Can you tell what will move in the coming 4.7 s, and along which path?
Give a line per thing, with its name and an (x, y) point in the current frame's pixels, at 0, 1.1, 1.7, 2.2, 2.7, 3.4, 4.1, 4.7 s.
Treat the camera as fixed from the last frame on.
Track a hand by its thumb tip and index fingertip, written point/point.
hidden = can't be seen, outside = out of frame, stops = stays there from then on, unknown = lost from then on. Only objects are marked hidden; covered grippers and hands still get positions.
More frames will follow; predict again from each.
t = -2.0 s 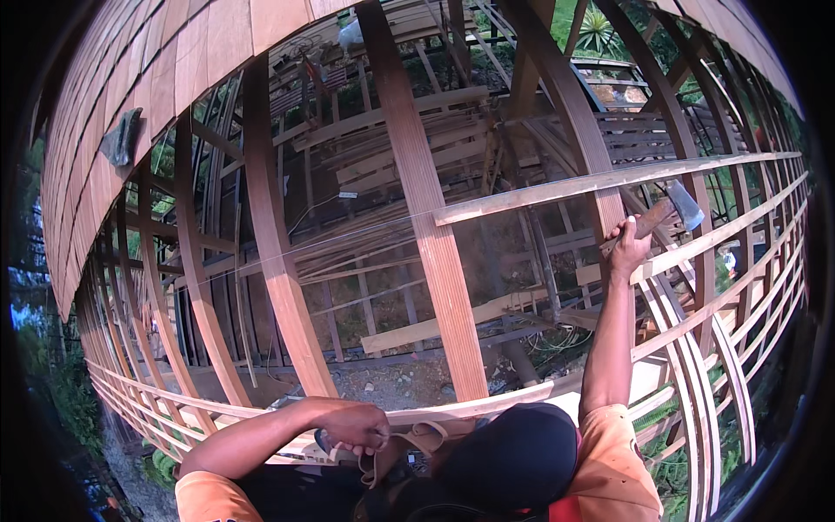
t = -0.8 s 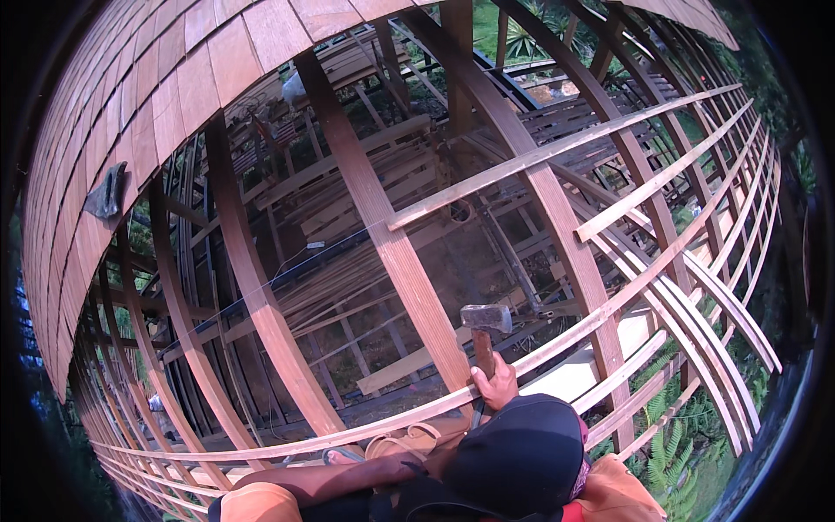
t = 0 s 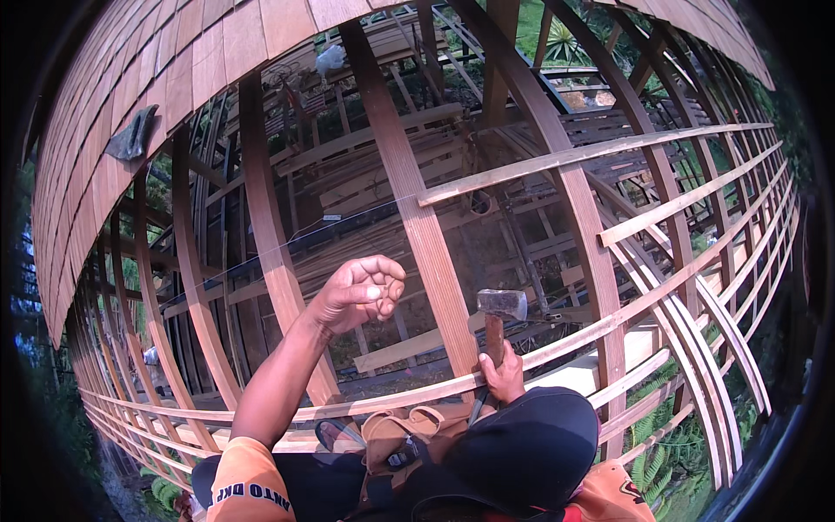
hatchet with wooden handle: (497, 321) (494, 325) (450, 197) (446, 193) (464, 178) (501, 209) (452, 198) (506, 196)
left hand: (386, 289)/(402, 277) (426, 192)/(424, 193) (432, 198)/(428, 196) (429, 200)/(427, 199) (430, 198)/(428, 195) (444, 225)/(426, 212) (421, 195)/(421, 220) (431, 193)/(415, 219)
right hand: (484, 356)/(493, 348) (485, 356)/(493, 343) (467, 239)/(474, 218) (464, 240)/(470, 220) (467, 232)/(478, 211) (497, 259)/(503, 248) (465, 241)/(476, 232) (472, 235)/(480, 217)

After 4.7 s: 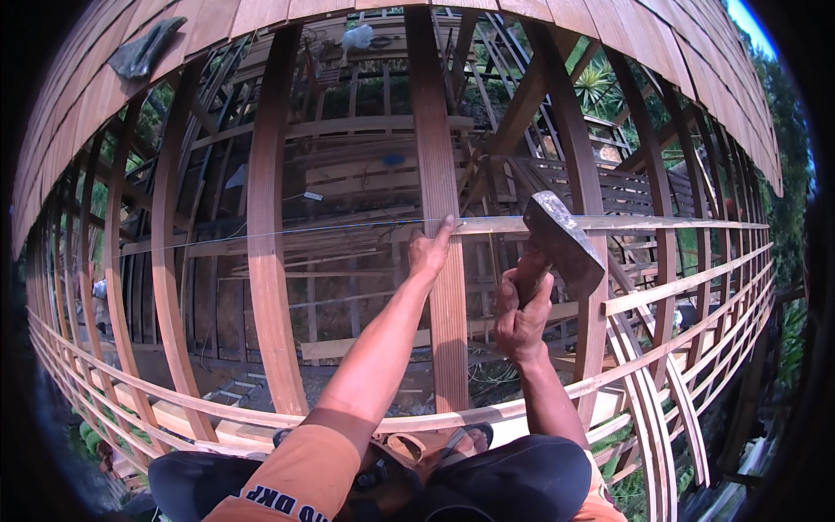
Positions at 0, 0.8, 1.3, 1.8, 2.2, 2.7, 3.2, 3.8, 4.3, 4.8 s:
hatchet with wooden handle: (548, 253) (533, 237) (598, 295) (529, 254) (560, 271) (543, 287) (506, 282) (512, 278) (528, 339) (530, 358)
left hand: (452, 218)/(421, 236) (450, 219)/(420, 237) (448, 220)/(417, 241) (442, 226)/(417, 239) (517, 263)/(510, 223) (507, 270)/(504, 228) (508, 270)/(506, 231) (511, 279)/(505, 231) (497, 276)/(491, 229) (450, 301)/(433, 293)
right hand: (503, 283)/(516, 267) (501, 285)/(513, 262) (517, 303)/(535, 272) (509, 298)/(516, 288) (528, 311)/(533, 306) (517, 314)/(523, 297) (505, 302)/(512, 282) (513, 298)/(516, 282) (510, 370)/(516, 371) (512, 386)/(520, 382)

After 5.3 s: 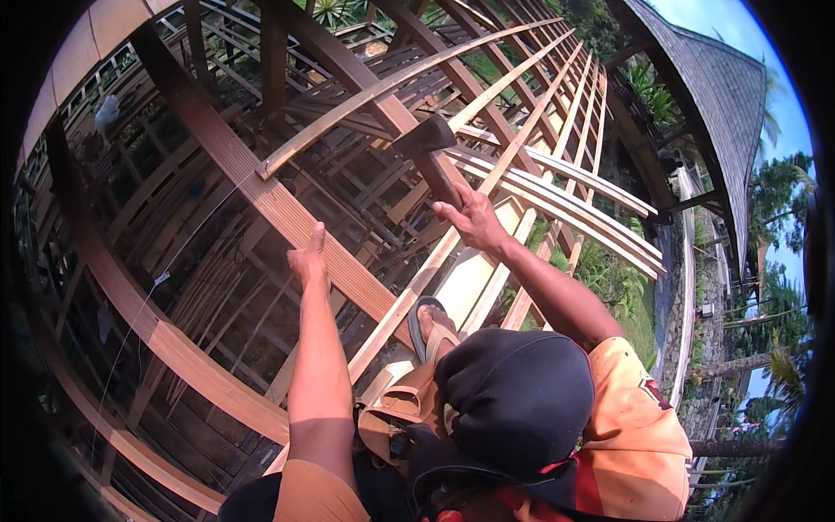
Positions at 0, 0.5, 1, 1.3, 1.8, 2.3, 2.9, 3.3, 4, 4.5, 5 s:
hatchet with wooden handle: (432, 158) outside (389, 88) (351, 57) (340, 64) (344, 63) (338, 105) (316, 118) (292, 111) (390, 119) (354, 151)
left hand: (324, 225)/(307, 243) (329, 219)/(309, 243) (294, 236)/(288, 262) (283, 251)/(281, 275) (285, 264)/(279, 286) (283, 180)/(285, 186) (283, 166)/(278, 168) (290, 164)/(282, 165) (292, 151)/(290, 151) (310, 167)/(321, 170) (334, 155)/(347, 162)
right hand: (439, 205)/(446, 203) (475, 14)/(490, 29) (406, 115)/(408, 111) (371, 83)/(376, 82) (354, 92)/(352, 98) (359, 92)/(357, 94) (365, 127)/(362, 122) (349, 136)/(333, 126) (312, 115)/(301, 106) (420, 145)/(417, 136) (406, 154)/(394, 152)

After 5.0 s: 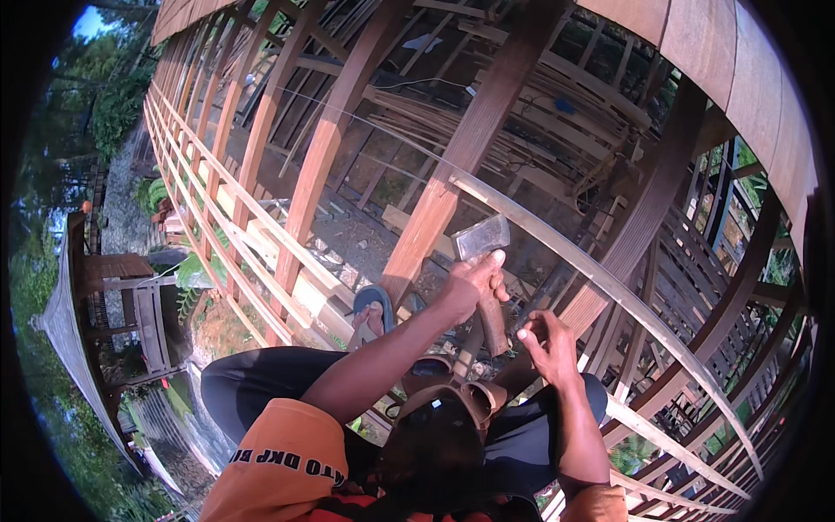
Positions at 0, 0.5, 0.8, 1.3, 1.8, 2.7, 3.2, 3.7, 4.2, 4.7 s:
hatchet with wooden handle: (485, 271) (293, 295) (336, 313) (341, 322) (346, 327) (328, 326) stops
red pencil: hidden hidden hidden hidden hidden hidden (459, 239) (503, 275) (508, 290) (499, 283)
left hand: (498, 251)/(497, 266) (295, 278)/(297, 283) (338, 303)/(331, 306) (348, 313)/(336, 317) (361, 318)/(348, 323) (366, 297)/(351, 279) (365, 298)/(353, 282) (381, 304)/(375, 291) (421, 330)/(396, 289) (420, 309)/(392, 275)
right hand: (522, 333)/(534, 318) (558, 320)/(565, 317) (561, 322)/(568, 322) (573, 315)/(577, 316) (571, 308)/(575, 309) (405, 290)/(407, 285) (454, 264)/(454, 253) (496, 281)/(498, 264) (501, 302)/(513, 294) (501, 290)/(507, 287)

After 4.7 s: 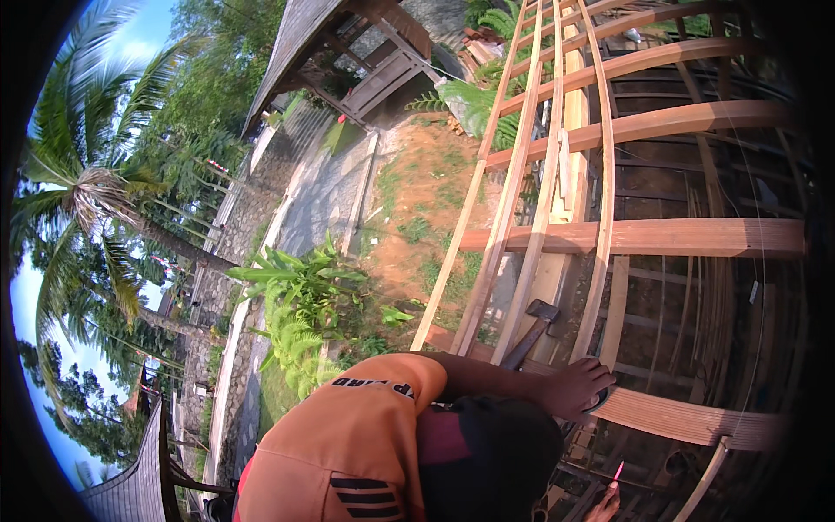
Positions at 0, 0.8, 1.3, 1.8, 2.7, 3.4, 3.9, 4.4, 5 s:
red pencil: (616, 478) (650, 521) (656, 502) (659, 496) hidden (725, 465) (724, 468) (716, 469) (719, 457)
left hand: (586, 432)/(610, 381) (702, 438)/(703, 391) (706, 433)/(700, 392) (707, 436)/(717, 393) (703, 434)/(708, 435) stops
right hand: (611, 486)/(612, 483) (651, 517)/(661, 518) (647, 511)/(670, 507) (648, 507)/(674, 503) unknown

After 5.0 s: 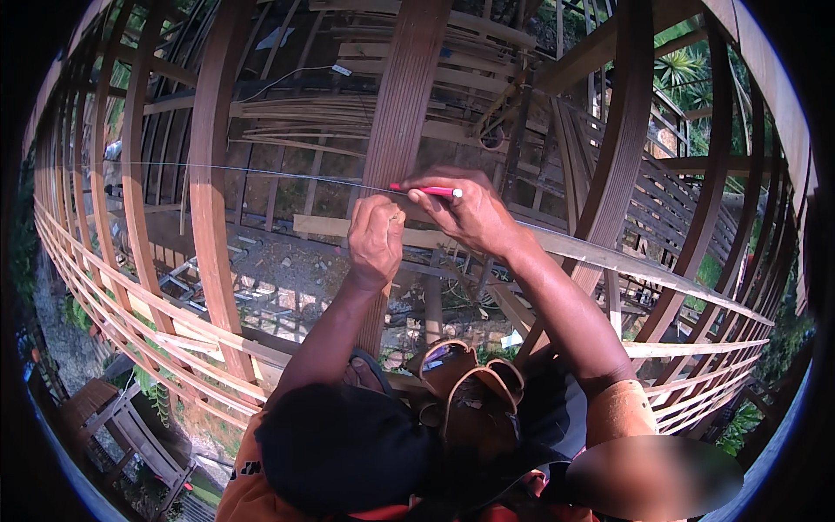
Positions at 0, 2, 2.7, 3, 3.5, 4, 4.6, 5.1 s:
hatchet with wooden handle: hidden (277, 379) (573, 257) (543, 224) (546, 238) (508, 205) (523, 186) (522, 204)
long thin wooden batten: (592, 253) hidden (614, 269) (592, 255) (599, 256) (601, 257) (586, 242) (589, 245)
left hand: (399, 215)/(397, 208) (298, 385)/(258, 379) (476, 316)/(457, 284) (384, 217)/(425, 194) (417, 205)/(438, 195) (427, 210)/(444, 202) (460, 198)/(466, 181) (439, 209)/(463, 182)
right hand: (421, 199)/(418, 189) outside/(245, 505) (529, 323)/(543, 298) (524, 291)/(538, 273) (533, 295)/(543, 267) (517, 243)/(526, 210) (529, 209)/(516, 178) (506, 220)/(504, 192)

